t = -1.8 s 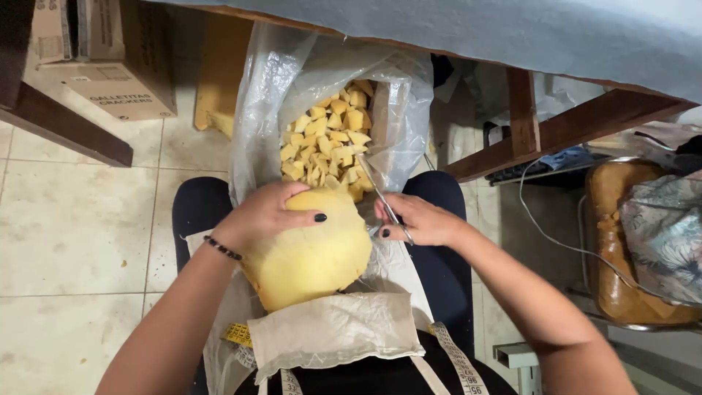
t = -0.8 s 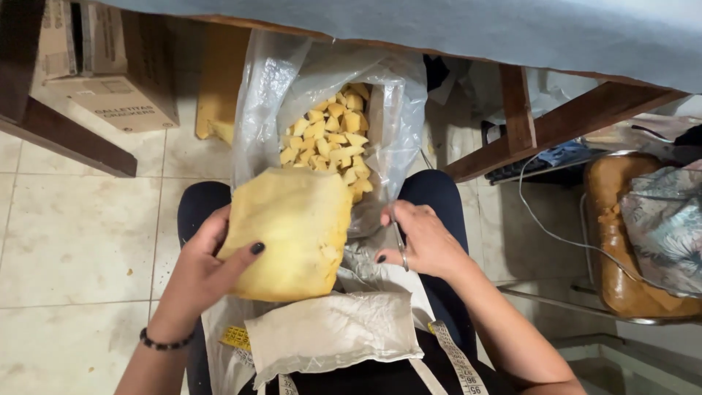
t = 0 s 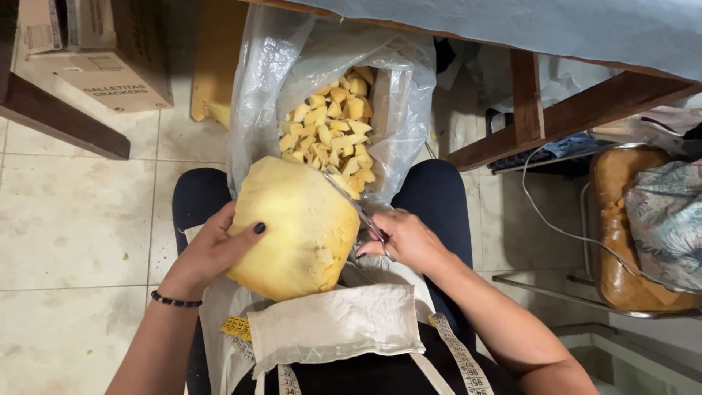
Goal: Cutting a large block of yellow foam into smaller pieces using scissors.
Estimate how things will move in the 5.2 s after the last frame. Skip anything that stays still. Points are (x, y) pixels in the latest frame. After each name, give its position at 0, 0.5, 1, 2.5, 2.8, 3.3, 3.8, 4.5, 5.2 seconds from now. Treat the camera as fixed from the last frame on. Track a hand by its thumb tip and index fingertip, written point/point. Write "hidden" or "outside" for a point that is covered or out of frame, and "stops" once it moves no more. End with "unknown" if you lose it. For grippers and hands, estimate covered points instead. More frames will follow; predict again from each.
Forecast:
large yellow foam block: (293, 228) (284, 220) (286, 222) (290, 198) (294, 205) (290, 206) (290, 205) (264, 174) (260, 186)
metal scissors: (362, 216) (382, 209) (351, 216) (377, 217) (363, 213) (363, 222) (365, 217) (381, 216) (360, 196)
left hand: (269, 225)/(272, 205) (256, 217)/(255, 191) (268, 218)/(264, 203) (262, 206)/(256, 188) (271, 213)/(265, 189) (267, 211)/(261, 183) (269, 210)/(262, 181) (255, 205)/(241, 179) (273, 219)/(265, 191)
right hand: (359, 253)/(379, 240) (374, 250)/(387, 228) (347, 255)/(363, 241) (371, 260)/(371, 226) (356, 251)/(364, 235) (355, 260)/(361, 245) (348, 247)/(364, 250) (366, 264)/(379, 237) (349, 234)/(370, 225)

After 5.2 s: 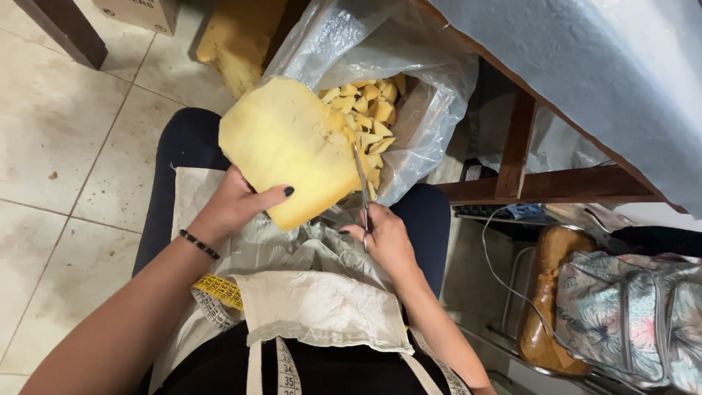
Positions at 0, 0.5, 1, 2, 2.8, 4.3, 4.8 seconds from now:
large yellow foam block: (291, 151) (283, 144) (290, 152) (288, 148) (290, 152) (274, 142) (269, 141)
metal scissors: (364, 195) (369, 194) (365, 208) (358, 203) (359, 197) (348, 199) (353, 212)
left hand: (294, 189)/(291, 158) (286, 181)/(281, 150) (291, 186)/(289, 150) (293, 188)/(290, 156) (288, 191)/(290, 157) (279, 175)/(265, 142) (274, 174)/(261, 144)
right hand: (343, 228)/(364, 226) (349, 226)/(357, 228) (351, 226)/(351, 224) (338, 240)/(359, 223) (338, 235)/(365, 213) (330, 227)/(345, 234) (348, 240)/(343, 248)

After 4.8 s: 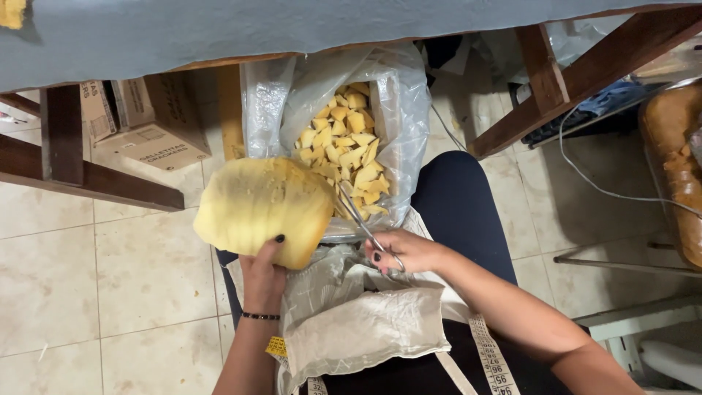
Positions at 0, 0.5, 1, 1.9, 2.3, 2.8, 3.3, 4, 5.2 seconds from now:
large yellow foam block: (264, 211) (284, 217) (266, 214) (315, 195) (335, 185) (375, 136) (366, 146) (325, 185) (282, 209)
metal scissors: (364, 227) (375, 198) (363, 207) (401, 187) (409, 187) (446, 161) (440, 160) (405, 179) (369, 213)
left hand: (279, 234)/(262, 216) (288, 241)/(268, 217) (273, 243)/(256, 224) (300, 214)/(311, 204) (300, 216)/(304, 204) (368, 199)/(365, 195) (349, 147)/(349, 131) (318, 260)/(311, 215) (298, 241)/(298, 247)
right hand: (368, 255)/(374, 262) (365, 226)/(365, 215) (364, 233)/(362, 238) (402, 215)/(373, 204) (386, 214)/(388, 210) (416, 176)/(417, 181) (411, 183)/(414, 186) (379, 213)/(386, 209) (363, 252)/(376, 233)

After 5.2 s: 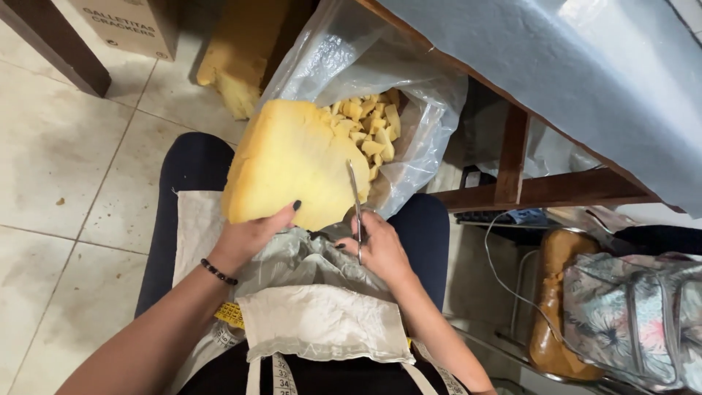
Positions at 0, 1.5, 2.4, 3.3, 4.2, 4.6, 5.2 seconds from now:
large yellow foam block: (296, 165) (311, 183) (311, 183) (311, 183) (311, 183) (317, 198) (343, 183)
metal scissors: (358, 211) (357, 202) (362, 214) (367, 204) (370, 203) (357, 199) (377, 208)
thin pale yellow foam strip: hidden (362, 180) (374, 146) (350, 159) (344, 152) hidden hidden
left hand: (297, 204)/(296, 210) (280, 234)/(270, 263) (357, 140)/(356, 148) (340, 155)/(349, 147) (340, 151)/(336, 144) (350, 126)/(349, 116) (333, 172)/(300, 134)
right hand: (336, 244)/(353, 231) (342, 234)/(361, 236) (349, 248)/(359, 239) (356, 232)/(359, 234) (349, 224)/(349, 209) (338, 221)/(344, 215) (352, 223)/(357, 219)

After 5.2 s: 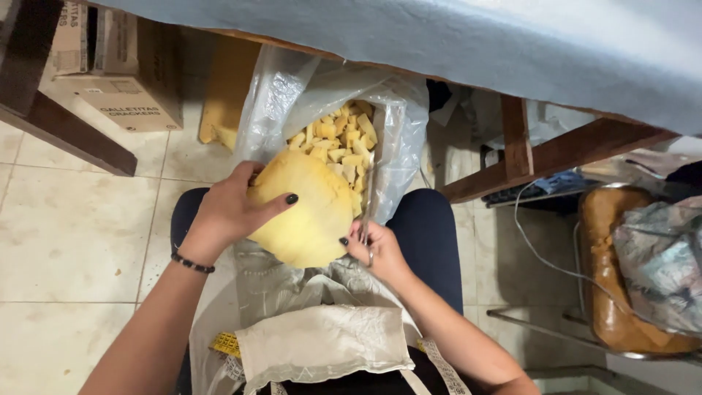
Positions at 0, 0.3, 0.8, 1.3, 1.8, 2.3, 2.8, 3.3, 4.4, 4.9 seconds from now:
large yellow foam block: (303, 208) (286, 211) (286, 225) (285, 229) (294, 239) (293, 248) (296, 239) (297, 231) stops
metal scissors: (365, 219) (376, 227) (352, 236) (351, 240) (348, 238) (345, 244) (339, 220) (344, 232) (367, 219) (361, 208)
thick dark yellow foam strip: hidden hidden hidden hidden hidden (333, 213) (333, 213) (343, 208) (322, 177) (332, 176)
left hand: (296, 199)/(265, 171) (291, 208)/(267, 167) (293, 225)/(276, 183) (290, 227)/(281, 178) (305, 240)/(305, 179) (303, 228)/(305, 213) (311, 210)/(307, 153) (343, 197)/(329, 199) (313, 174)/(314, 167) (330, 187)/(337, 183)
right hand: (343, 240)/(349, 235) (358, 276)/(368, 244) (346, 278)/(370, 257) (348, 285)/(362, 267) (340, 277)/(363, 265) (333, 279)/(354, 252) (337, 253)/(359, 244) (337, 263)/(364, 243) (355, 237)/(363, 237) (351, 237)/(356, 240)

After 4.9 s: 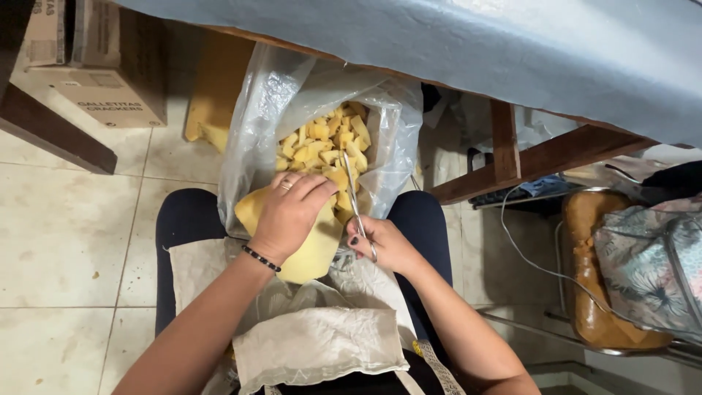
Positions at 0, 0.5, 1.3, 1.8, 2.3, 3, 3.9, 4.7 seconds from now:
large yellow foam block: (292, 233) (292, 233) (292, 233) (292, 233) (292, 233) (292, 233) (307, 232) (343, 191)
metal scissors: (356, 211) (359, 207) (353, 203) (351, 208) (353, 206) (347, 208) (395, 243) (411, 203)
thick dark yellow foam strip: (332, 179) (320, 168) (320, 170) (340, 176) (320, 165) (342, 177) hidden hidden
left hand: (326, 189)/(333, 185) (312, 181)/(314, 168) (312, 183)/(313, 170) (334, 190)/(338, 184) (304, 180)/(308, 170) (327, 187)/(330, 181) (312, 234)/(296, 188) (332, 260)/(323, 235)
right hand: (346, 240)/(351, 243) (352, 232)/(356, 237) (344, 232)/(352, 239) (341, 240)/(350, 240) (344, 243)/(351, 242) (339, 239)/(346, 242) (386, 285)/(383, 263) (362, 220)/(372, 203)

